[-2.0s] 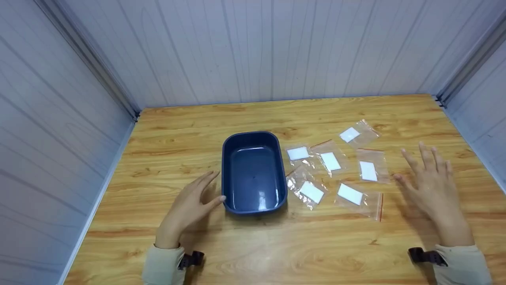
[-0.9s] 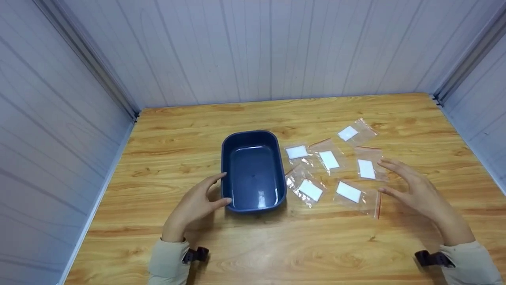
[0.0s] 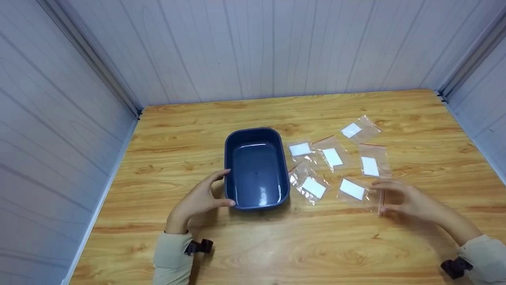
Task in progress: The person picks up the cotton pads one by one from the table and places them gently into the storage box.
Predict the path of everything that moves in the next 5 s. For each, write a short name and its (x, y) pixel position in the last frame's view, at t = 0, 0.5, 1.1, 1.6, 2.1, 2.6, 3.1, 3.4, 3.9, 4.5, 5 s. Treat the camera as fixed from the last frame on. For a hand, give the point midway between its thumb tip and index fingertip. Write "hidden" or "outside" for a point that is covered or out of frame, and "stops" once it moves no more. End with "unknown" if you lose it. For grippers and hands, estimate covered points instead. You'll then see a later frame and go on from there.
cotton pad in clear zip bag: (361, 195) (361, 194) (361, 195) (363, 195) (360, 190) (348, 182) (326, 177) (313, 177) (289, 180) (267, 187) (258, 189)
right hand: (372, 198) (369, 199) (368, 199) (372, 196) (371, 188) (357, 181) (336, 176) (322, 175) (295, 177) (270, 182) (259, 184)

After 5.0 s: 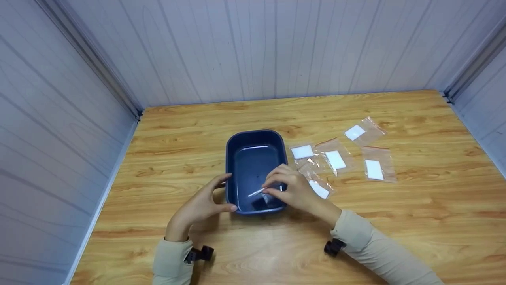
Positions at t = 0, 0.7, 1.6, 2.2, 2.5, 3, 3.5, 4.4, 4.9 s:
right hand: (260, 188) (260, 186) (282, 178) (297, 176) (304, 177) (310, 182) (309, 189) (306, 192) (307, 194)

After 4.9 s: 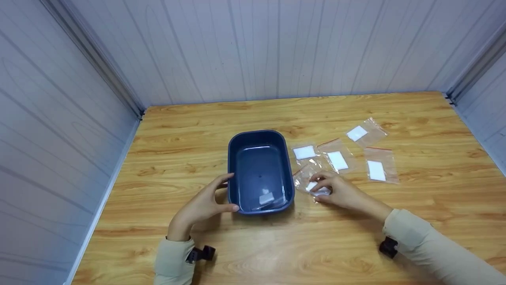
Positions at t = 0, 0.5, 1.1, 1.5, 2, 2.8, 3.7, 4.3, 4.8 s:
cotton pad in clear zip bag: (312, 184) (311, 178) (314, 175) (314, 170) (305, 171) (275, 175) (255, 184) (261, 176) (261, 176)
right hand: (309, 195) (312, 187) (320, 179) (325, 177) (315, 178) (286, 181) (265, 185) (268, 180) (282, 165)

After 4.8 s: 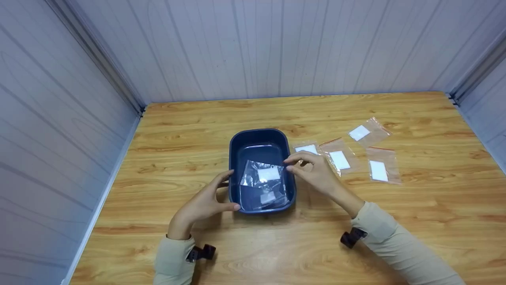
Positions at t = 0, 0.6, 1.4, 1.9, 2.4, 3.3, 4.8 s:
right hand: (284, 164) (297, 153) (299, 161) (302, 165) (300, 167) (301, 162) (305, 142)

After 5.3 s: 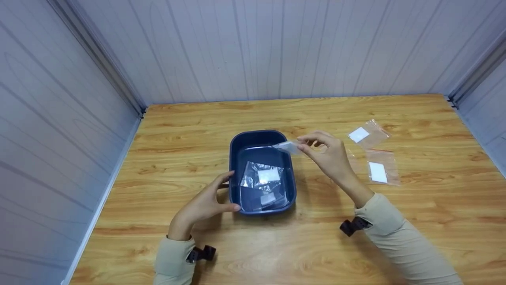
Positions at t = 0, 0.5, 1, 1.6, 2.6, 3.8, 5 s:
cotton pad in clear zip bag: (289, 147) (271, 155) (260, 163) (257, 172) (256, 187) stops
right hand: (295, 142) (277, 149) (267, 156) (264, 166) (264, 169) (296, 157) (327, 156)

